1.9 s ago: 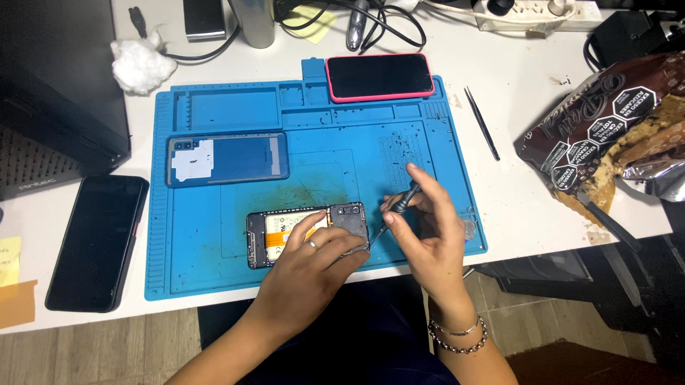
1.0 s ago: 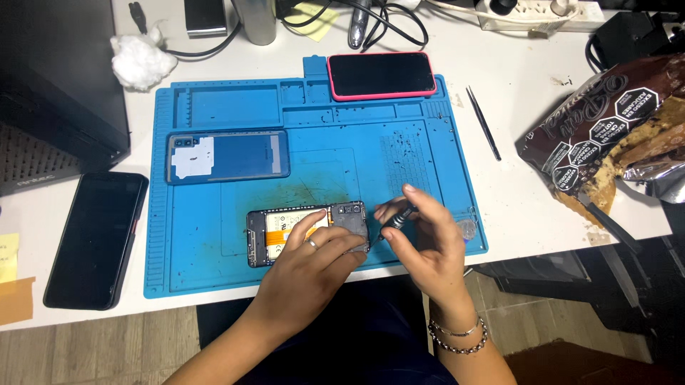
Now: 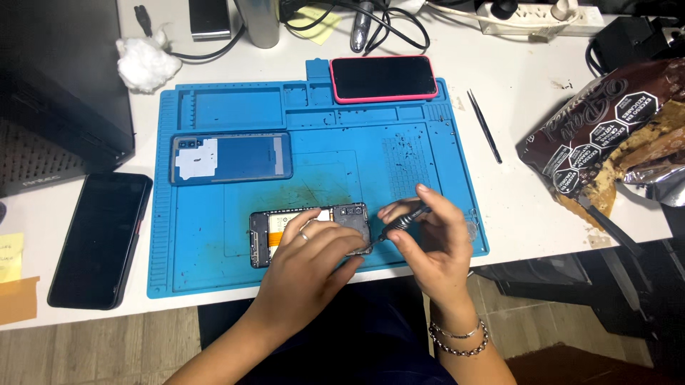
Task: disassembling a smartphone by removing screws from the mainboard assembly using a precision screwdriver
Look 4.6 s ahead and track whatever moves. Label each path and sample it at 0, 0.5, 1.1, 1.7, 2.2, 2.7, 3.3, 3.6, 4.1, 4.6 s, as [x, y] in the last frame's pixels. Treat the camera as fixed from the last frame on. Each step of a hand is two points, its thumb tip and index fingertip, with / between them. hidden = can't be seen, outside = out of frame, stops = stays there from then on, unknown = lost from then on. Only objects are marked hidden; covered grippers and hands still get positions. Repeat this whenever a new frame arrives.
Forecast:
precision screwdriver: [400, 222] [409, 222] [409, 222] [421, 222] [385, 265] [375, 265] [375, 263] [380, 260] [386, 262] [389, 270]
left hand: [363, 257]/[364, 246] [359, 247]/[357, 253] [359, 247]/[358, 253] [357, 249]/[357, 254] [348, 242]/[353, 250] [341, 238]/[357, 234] [341, 241]/[355, 237] [342, 243]/[357, 236] [349, 246]/[359, 240] [351, 242]/[351, 246]
right hand: [391, 234]/[418, 191] [402, 233]/[437, 188] [402, 233]/[438, 189] [414, 231]/[450, 188] [367, 243]/[371, 234] [357, 245]/[356, 228] [352, 241]/[360, 232] [357, 239]/[362, 231] [364, 238]/[365, 234] [362, 245]/[365, 238]

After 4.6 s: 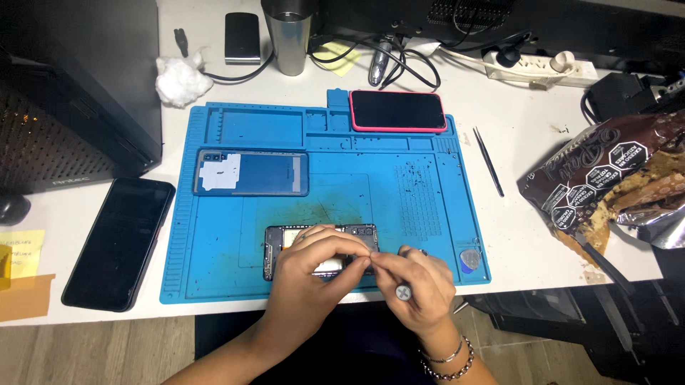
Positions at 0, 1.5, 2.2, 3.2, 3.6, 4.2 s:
precision screwdriver: [400, 287] [448, 218] [448, 218] [436, 229] [425, 239] [419, 240]
left hand: [368, 257]/[368, 261] [377, 267]/[381, 268] [389, 263]/[386, 269] [382, 269]/[390, 258] [380, 268]/[375, 269] [379, 267]/[380, 268]
right hand: [375, 261]/[380, 254] [436, 226]/[470, 188] [436, 227]/[469, 190] [424, 236]/[454, 198] [410, 247]/[433, 209] [403, 250]/[425, 213]

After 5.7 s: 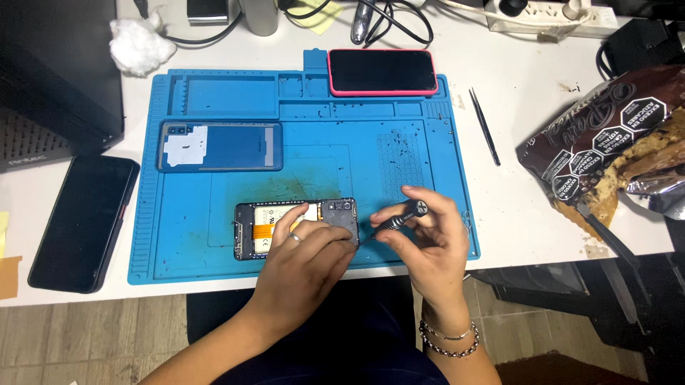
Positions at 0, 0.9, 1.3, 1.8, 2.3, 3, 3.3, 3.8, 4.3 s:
precision screwdriver: [394, 222] [377, 227] [370, 228] [365, 235] stops
right hand: [377, 233]/[404, 192] [383, 237]/[388, 196] [366, 241]/[377, 211] [377, 243]/[378, 217] [376, 243]/[390, 224] [375, 245]/[384, 219] [372, 246]/[385, 220] [372, 246]/[383, 222] [366, 247]/[387, 221]

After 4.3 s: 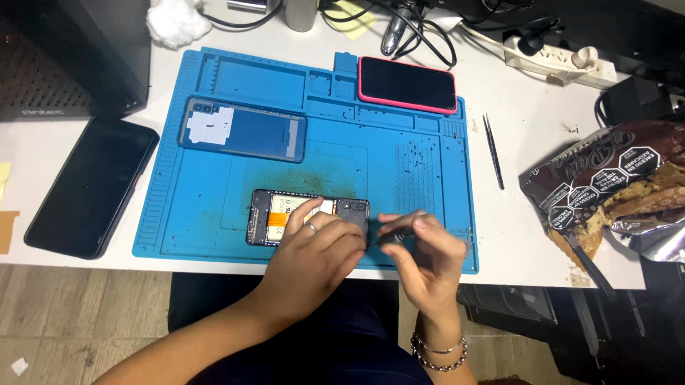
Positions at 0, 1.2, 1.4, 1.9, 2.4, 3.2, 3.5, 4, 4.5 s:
precision screwdriver: [394, 236] [447, 222] [446, 222] [443, 222] [406, 195] [412, 208] [412, 208] hidden hidden
opened smartphone with exposed battery: [308, 220] [306, 220] [306, 220] [306, 220] [310, 221] [334, 177] [355, 187] [376, 193] [381, 191]
black smartphone in dark case: [92, 188] [92, 188] [92, 188] [92, 188] [92, 188] [92, 188] [92, 188] [101, 175] [88, 178]
left hand: [364, 249]/[360, 250] [271, 227]/[298, 246] [268, 229]/[281, 230] [295, 233]/[303, 209] [335, 256]/[345, 191] [324, 210]/[306, 126] [303, 227]/[285, 150] [126, 203]/[12, 137] [86, 207]/outside
right hand: [388, 245]/[419, 221] [451, 226]/[497, 194] [449, 226]/[495, 194] [446, 226]/[491, 194] [398, 207]/[424, 170] [312, 241]/[362, 149] [321, 227]/[373, 150] [338, 231]/[400, 171] [343, 230]/[403, 169]

